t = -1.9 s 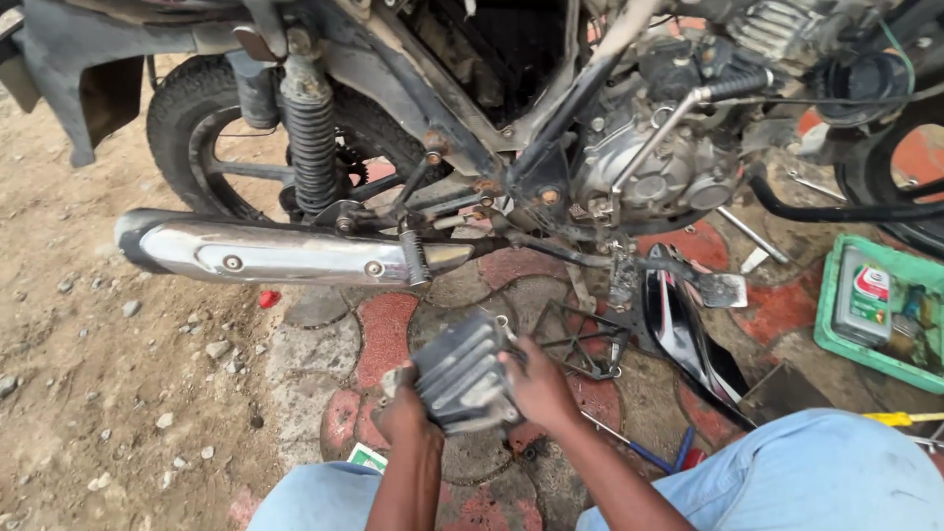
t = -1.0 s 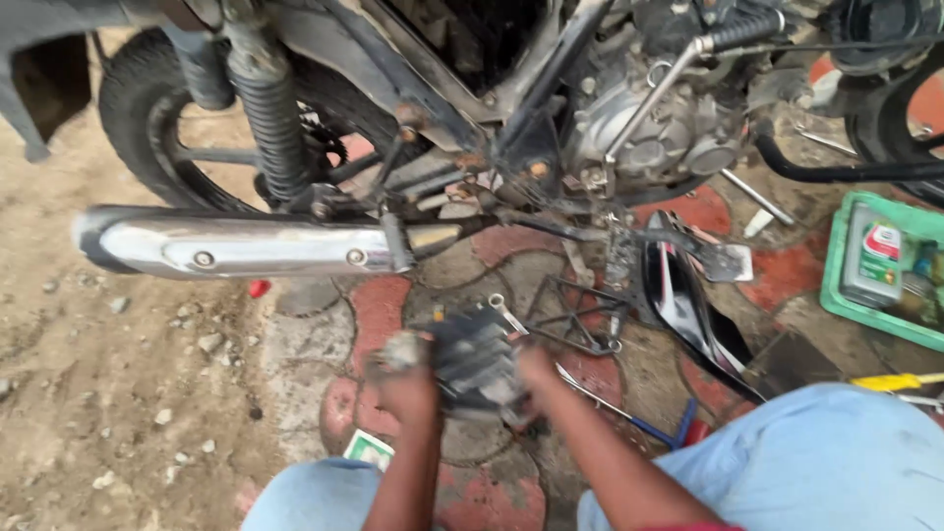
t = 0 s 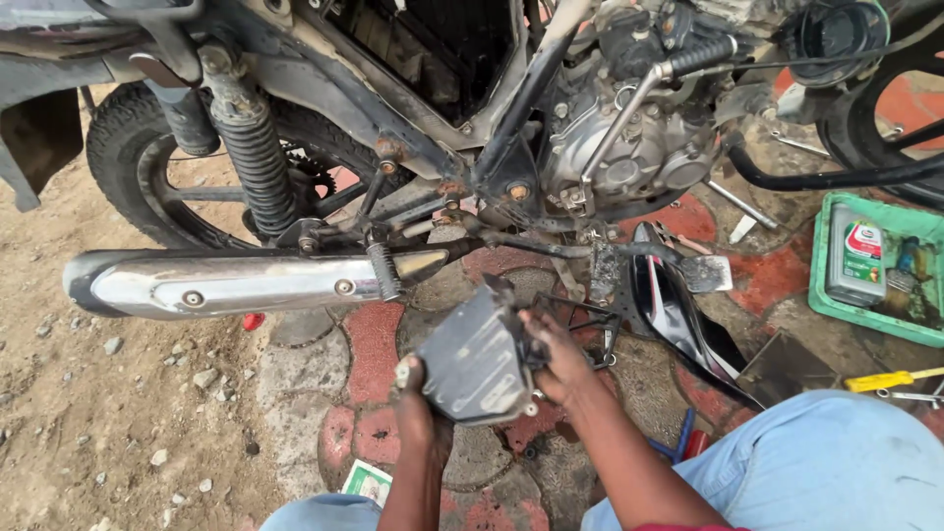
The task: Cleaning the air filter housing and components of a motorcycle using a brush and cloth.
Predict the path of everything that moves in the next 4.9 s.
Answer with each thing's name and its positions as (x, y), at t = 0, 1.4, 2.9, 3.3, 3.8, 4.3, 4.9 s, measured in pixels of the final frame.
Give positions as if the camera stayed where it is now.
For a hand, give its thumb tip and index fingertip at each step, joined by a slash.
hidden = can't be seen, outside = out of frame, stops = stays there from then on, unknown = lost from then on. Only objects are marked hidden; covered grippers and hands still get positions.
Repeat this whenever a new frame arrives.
black ribbed air filter cover: (472, 358) (454, 348) (466, 341) (455, 356) (472, 363) (484, 369) (433, 373)
dark dirty cloth: (531, 342) (508, 274) (487, 351) (489, 356) (515, 311) (520, 313) (485, 364)
left hand: (409, 362)/(416, 359) (477, 379)/(462, 371) (490, 390)/(475, 358) (496, 394)/(462, 358) (504, 408)/(480, 364) (520, 416)/(489, 368) (507, 398)/(481, 365)
right hand: (527, 306)/(506, 310) (468, 313)/(465, 292) (484, 330)/(501, 318) (487, 325)/(501, 307) (502, 323)/(512, 306) (514, 313)/(531, 299) (493, 356)/(503, 345)

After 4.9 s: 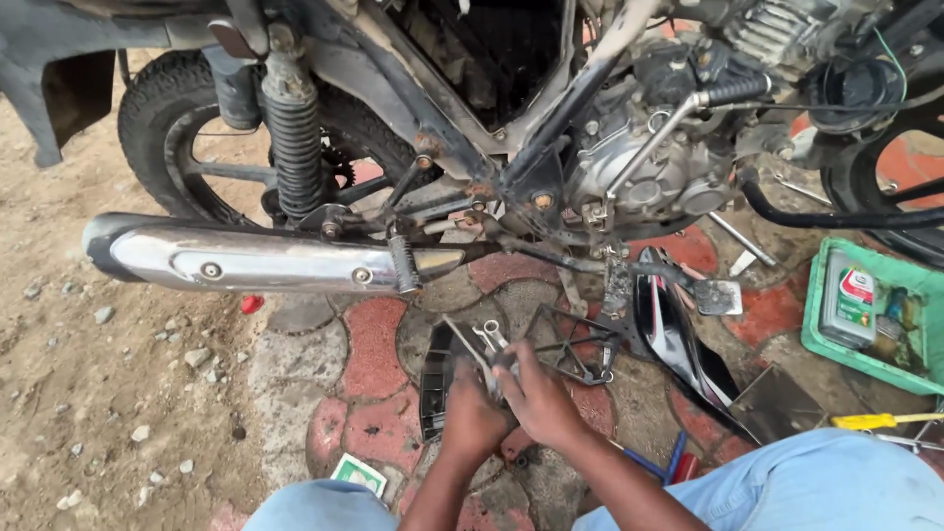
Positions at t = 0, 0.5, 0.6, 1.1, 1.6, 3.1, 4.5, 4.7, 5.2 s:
black ribbed air filter cover: (450, 375) (501, 387) (494, 390) (497, 419) (477, 423) (413, 416) (414, 409) (416, 411) (473, 372)
dark dirty cloth: (500, 369) (514, 355) (517, 380) (517, 368) (519, 355) (491, 380) (505, 411) (504, 412) (500, 395)
left hand: (523, 404)/(497, 369) (529, 433)/(513, 383) (527, 430)/(511, 379) (530, 435)/(508, 388) (513, 397)/(491, 366) (455, 340)/(463, 362) (451, 337)/(464, 362) (450, 339)/(462, 364) (447, 335)/(461, 370)
right hand: (509, 362)/(519, 352) (517, 378)/(520, 365) (515, 384)/(518, 367) (521, 386)/(524, 371) (520, 360)/(523, 334) (497, 382)/(499, 364) (483, 379)/(485, 369) (483, 376)/(490, 369) (498, 361)/(502, 354)

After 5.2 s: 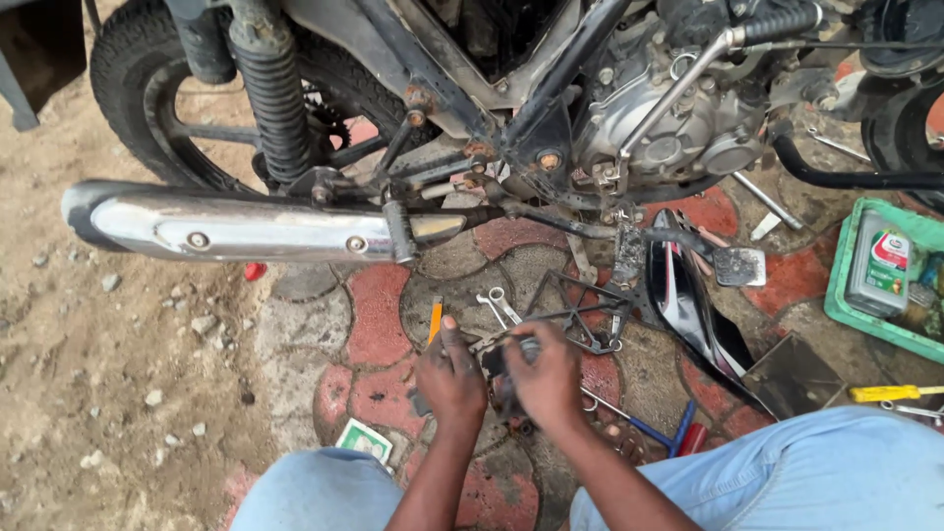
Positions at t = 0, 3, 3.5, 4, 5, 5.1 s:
black ribbed air filter cover: (479, 358) hidden hidden (448, 357) (500, 371) (504, 372)
dark dirty cloth: (507, 378) (665, 420) stops
blue-handled paintbrush: (929, 270) (876, 305) outside outside (833, 349) (742, 347)
right hand: (507, 347)/(511, 338) (838, 311)/(856, 316) (921, 305)/(929, 309) outside (818, 324)/(790, 310) (723, 331)/(696, 311)

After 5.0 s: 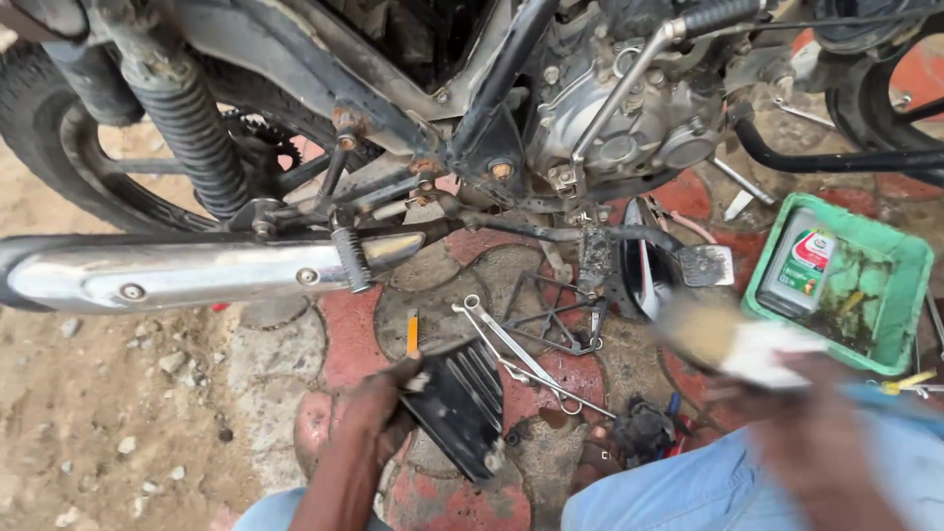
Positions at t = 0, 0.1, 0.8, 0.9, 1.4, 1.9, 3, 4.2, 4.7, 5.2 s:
black ribbed air filter cover: (457, 406) (461, 405) (438, 379) (445, 378) (463, 345) (466, 357) (486, 374) (496, 365) (504, 361) (492, 364)
blue-handled paintbrush: (804, 361) (703, 377) (556, 392) (542, 390) (494, 431) (538, 390) (568, 378) (588, 377) (521, 420) (567, 354)
left hand: (402, 350)/(418, 354) (412, 353)/(430, 358) (408, 342)/(418, 359) (412, 346)/(421, 362) (417, 350)/(430, 365) (418, 348)/(432, 359) (445, 356)/(449, 375) (451, 350)/(444, 374) (464, 354)/(474, 368) (457, 338)/(461, 359)
right hand: (787, 333)/(758, 317) (686, 354)/(658, 329) (522, 384)/(522, 374) (515, 385)/(513, 367) (471, 404)/(472, 380) (508, 378)/(504, 357) (504, 377)/(500, 353) (545, 356)/(545, 345) (493, 411)/(496, 383) (526, 361)/(532, 346)

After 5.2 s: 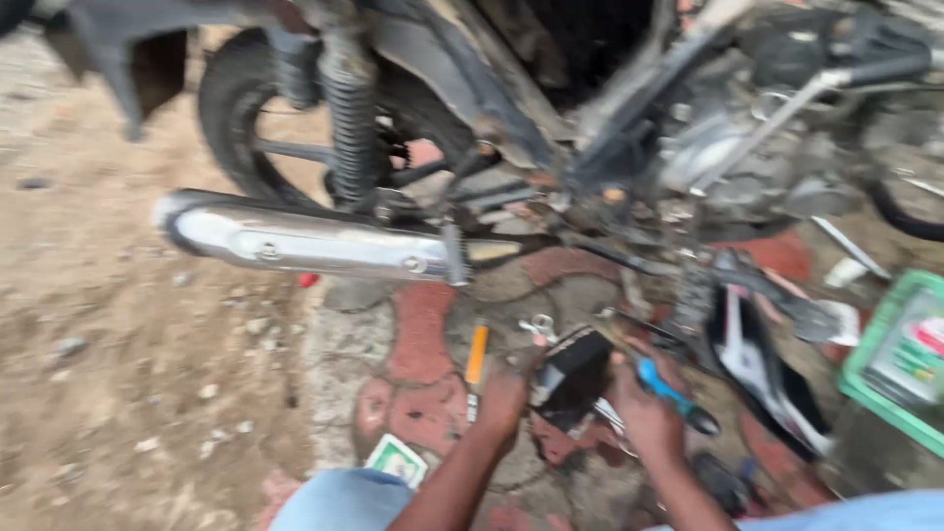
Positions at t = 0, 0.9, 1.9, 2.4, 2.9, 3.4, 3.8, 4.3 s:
black ribbed air filter cover: (571, 375) (555, 363) (531, 357) (528, 365) (548, 388) (542, 376) (531, 393) (491, 353)
blue-handled paintbrush: (651, 375) (648, 396) (636, 374) (617, 413) (603, 366) (571, 386) (592, 387) (562, 407)
left hand: (541, 344)/(538, 367) (511, 343)/(537, 383) (540, 369)/(525, 384) (526, 349)/(507, 307) (509, 332)/(509, 332) (505, 332)/(520, 357) (500, 340)/(532, 351) (504, 342)/(524, 346)
right hand: (607, 377)/(615, 362) (595, 391)/(578, 364) (595, 364)/(582, 349) (570, 366)/(561, 339) (558, 371)/(551, 349) (563, 391)/(543, 360) (565, 388)/(548, 360) (565, 373)/(549, 359)

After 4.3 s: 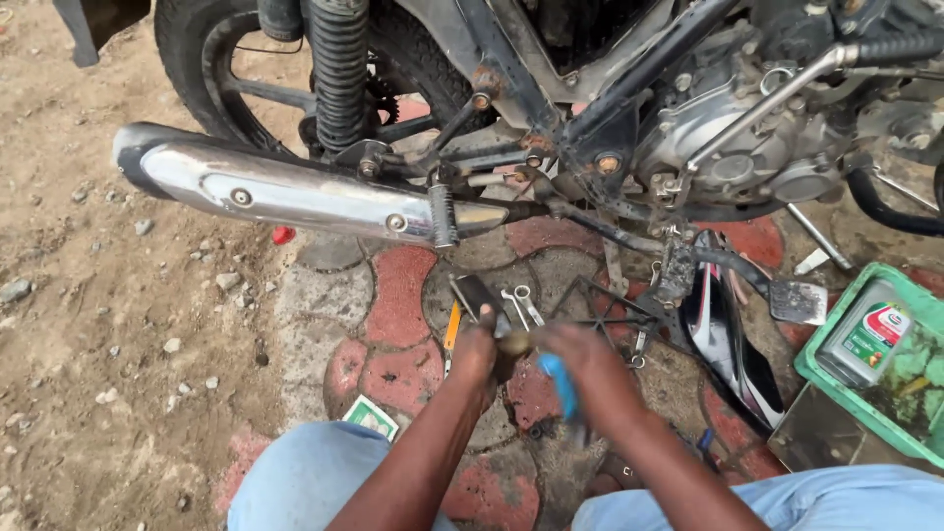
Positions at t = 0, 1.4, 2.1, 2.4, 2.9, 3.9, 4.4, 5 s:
black ribbed air filter cover: (481, 313) (486, 310) (484, 310) (501, 308) (509, 307) (539, 325) (568, 370) (505, 379)
blue-handled paintbrush: (552, 369) (574, 355) (605, 349) (609, 351) (592, 340) (586, 354) (657, 360) (582, 411)
left hand: (496, 302)/(515, 308) (446, 303)/(477, 293) (426, 313)/(446, 291) (442, 314)/(466, 292) (461, 306)/(483, 301) (525, 351)/(532, 332) (550, 425)/(569, 388) (493, 342)/(491, 338)
right hand: (558, 335)/(542, 321) (541, 351)/(533, 330) (564, 344)/(566, 328) (567, 331)/(566, 321) (557, 342)/(562, 329) (578, 336)/(585, 340) (634, 323)/(603, 323) (538, 387)/(539, 365)

